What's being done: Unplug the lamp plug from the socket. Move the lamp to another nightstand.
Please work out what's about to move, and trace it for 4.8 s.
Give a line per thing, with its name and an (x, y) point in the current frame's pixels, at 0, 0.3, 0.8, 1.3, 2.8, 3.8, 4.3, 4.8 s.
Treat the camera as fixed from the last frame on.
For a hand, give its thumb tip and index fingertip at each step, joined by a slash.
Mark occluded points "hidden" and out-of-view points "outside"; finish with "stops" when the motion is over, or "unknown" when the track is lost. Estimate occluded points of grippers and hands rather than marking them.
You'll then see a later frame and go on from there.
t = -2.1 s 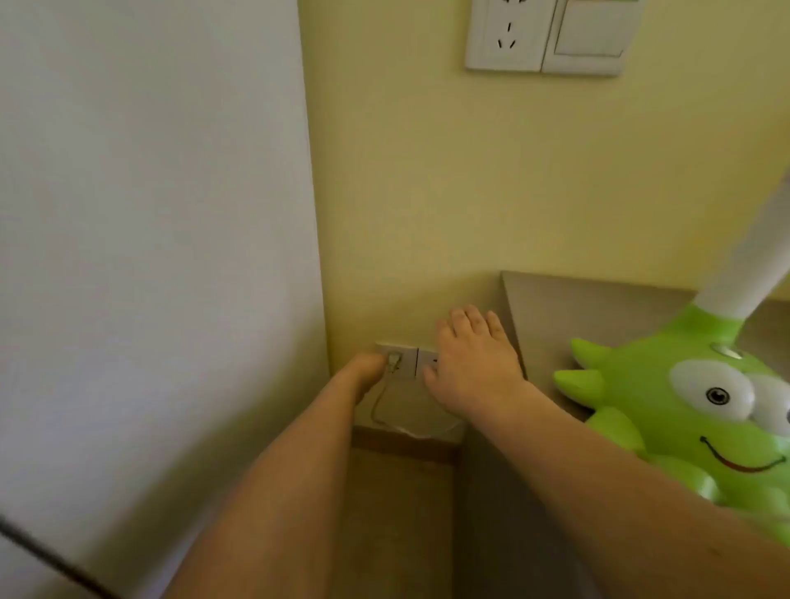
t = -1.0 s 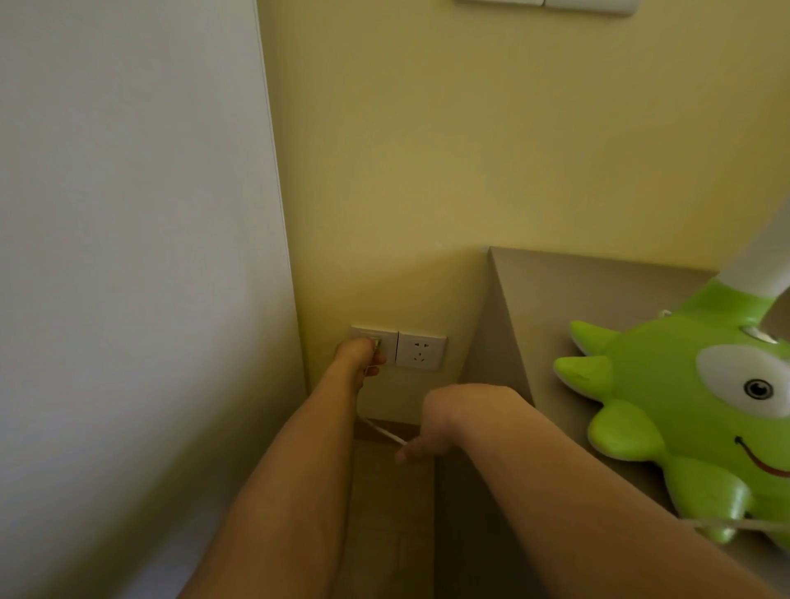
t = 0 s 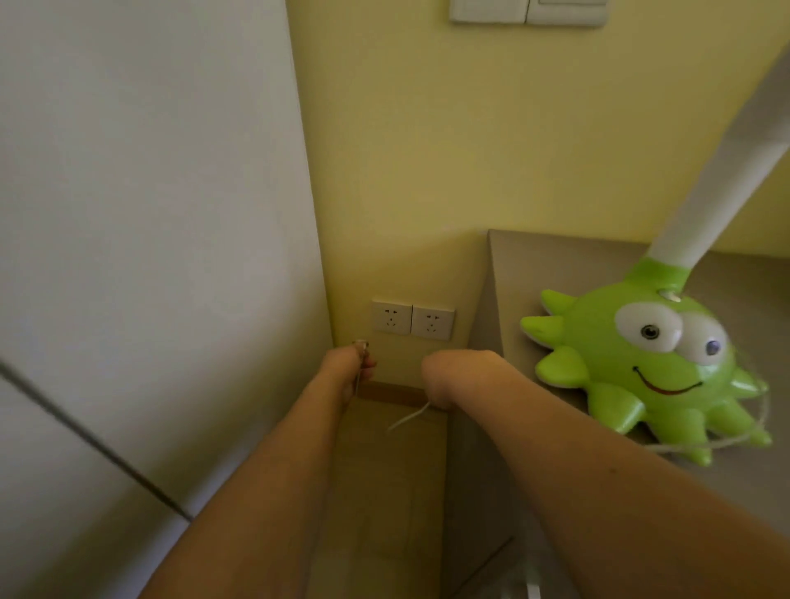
green octopus desk lamp: (652, 340) (652, 340) (652, 340) (652, 340) (652, 340) (628, 366) outside hidden
white lamp plug with cord: (362, 350) (324, 290) hidden hidden outside outside outside hidden
left hand: (364, 347)/(374, 354) (329, 294)/(342, 306) unknown
right hand: (445, 390)/(444, 394) (459, 355)/(446, 363) unknown

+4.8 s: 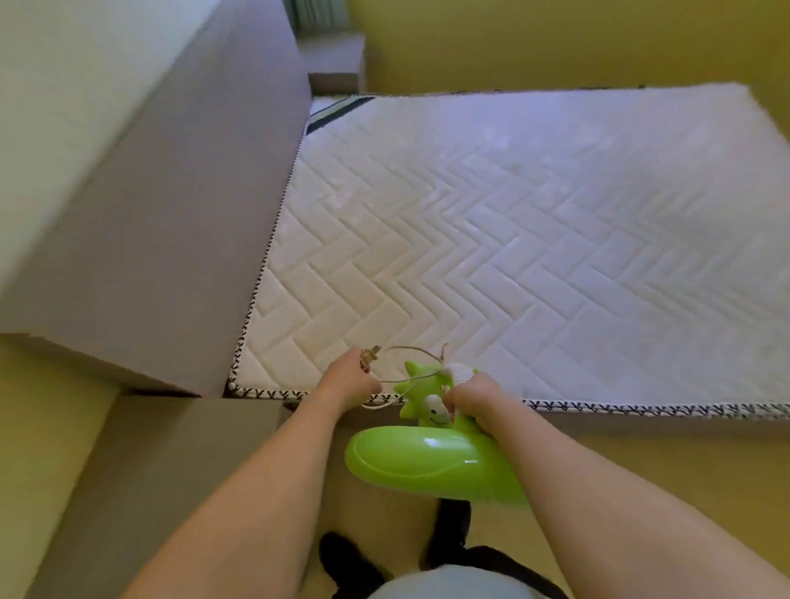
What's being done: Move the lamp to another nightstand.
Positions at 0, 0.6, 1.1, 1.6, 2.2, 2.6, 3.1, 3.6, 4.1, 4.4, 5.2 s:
green octopus desk lamp: (430, 422) (710, 513) outside outside outside outside outside outside outside outside outside
white lamp plug with cord: (368, 357) (779, 407) outside outside outside outside outside outside outside outside outside
left hand: (378, 386)/(369, 373) (762, 435)/(767, 415) outside outside outside outside outside outside outside outside outside
right hand: (448, 412)/(455, 400) outside outside outside outside outside outside outside outside outside outside

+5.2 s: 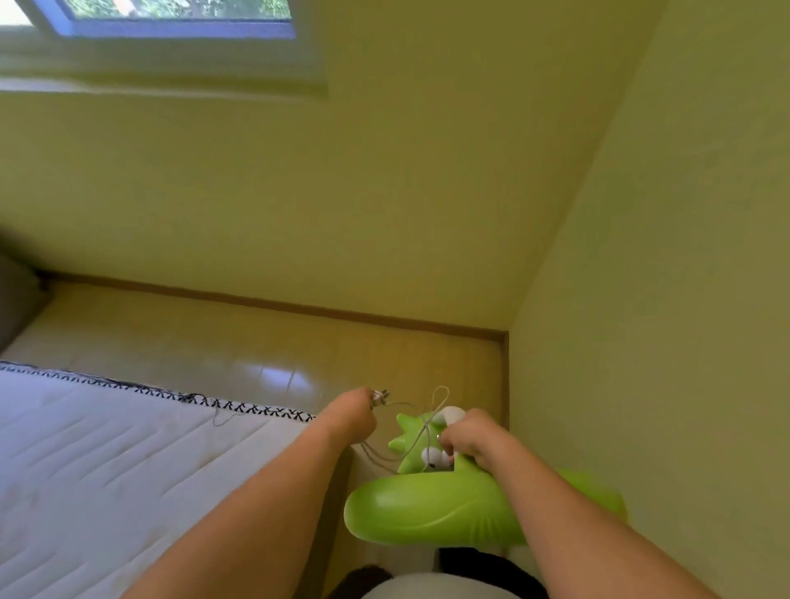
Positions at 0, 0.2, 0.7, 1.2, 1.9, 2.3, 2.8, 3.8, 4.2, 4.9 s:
green octopus desk lamp: (432, 459) (435, 402) (402, 314) (317, 285) (201, 254) (136, 244) (48, 246) outside outside outside
white lamp plug with cord: (378, 396) (381, 348) (341, 287) (245, 280) (138, 257) (56, 244) outside outside outside outside
left hand: (360, 414)/(371, 406) (369, 360)/(376, 355) (327, 292)/(336, 292) (240, 276)/(244, 277) (131, 245)/(133, 248) (44, 234)/(49, 234) outside outside outside outside
right hand: (448, 449)/(451, 434) (445, 382)/(448, 372) (393, 268)/(398, 267) (297, 237)/(298, 235) (167, 204)/(163, 198) (84, 195)/(87, 199) outside outside outside outside

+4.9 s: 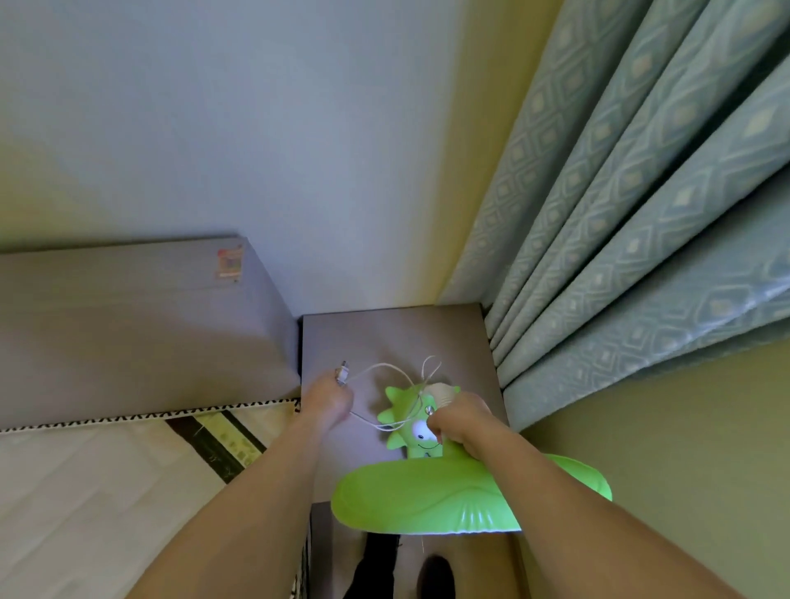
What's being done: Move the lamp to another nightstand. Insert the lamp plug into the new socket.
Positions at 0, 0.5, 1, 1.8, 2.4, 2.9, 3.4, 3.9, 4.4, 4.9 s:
green octopus desk lamp: (422, 432) (419, 423) (417, 424) (422, 413) stops
white lamp plug with cord: (342, 373) (343, 374) (346, 376) (346, 381) (346, 385) (346, 385) (355, 394) (362, 397) (447, 347) (448, 364)
left hand: (340, 389)/(350, 394) (344, 379)/(346, 377) (348, 382)/(341, 377) (330, 553)/(330, 537) (361, 485)/(353, 471) (347, 404)/(334, 399) (347, 413)/(358, 390) (363, 406)/(357, 402) (395, 366)/(393, 362) (389, 369)/(394, 346)
right hand: (434, 436)/(441, 425) (423, 383)/(426, 385) (422, 380)/(422, 384) (484, 581)/(477, 500) (431, 516)/(430, 473) (407, 441)/(408, 416) (423, 446)/(424, 423) (442, 419)/(446, 391) (454, 369)/(455, 339) (501, 377)/(489, 380)

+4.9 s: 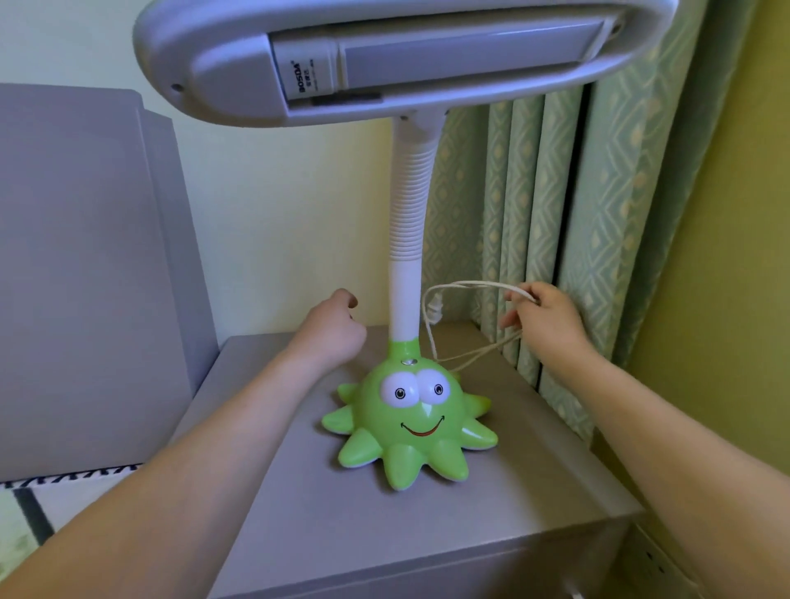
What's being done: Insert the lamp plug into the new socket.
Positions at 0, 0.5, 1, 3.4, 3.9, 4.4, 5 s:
white lamp plug with cord: (434, 309) (500, 398) (594, 540) outside outside outside outside
left hand: (343, 322)/(352, 299) (449, 358)/(462, 338) (607, 560)/(591, 539) outside outside outside outside
right hand: (517, 294)/(501, 300) (580, 392)/(575, 380) (664, 482)/(649, 414) outside outside outside outside

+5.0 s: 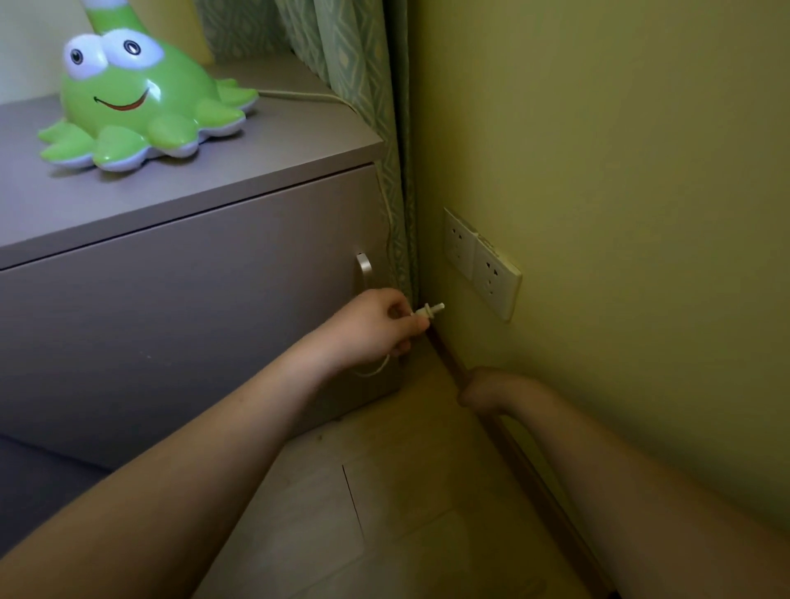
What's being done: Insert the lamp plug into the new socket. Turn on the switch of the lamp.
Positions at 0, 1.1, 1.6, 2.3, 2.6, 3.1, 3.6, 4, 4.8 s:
white lamp plug with cord: (423, 314) (477, 271) (479, 272) (484, 269) (480, 271) (470, 277) hidden hidden hidden
left hand: (430, 316)/(416, 325) (482, 276)/(474, 266) (487, 276)/(475, 273) (490, 273)/(483, 267) (490, 272)/(481, 263) (406, 244)/(397, 221) (151, 45)/(139, 12) (22, 92)/outside (87, 113)/(76, 90)
right hand: (465, 394)/(467, 390) (470, 382)/(475, 390) (465, 393)/(475, 387) (464, 394)/(476, 383) (468, 399)/(479, 384) (429, 367)/(437, 354) (284, 119)/(301, 71) (69, 26)/outside (96, 78)/(122, 52)

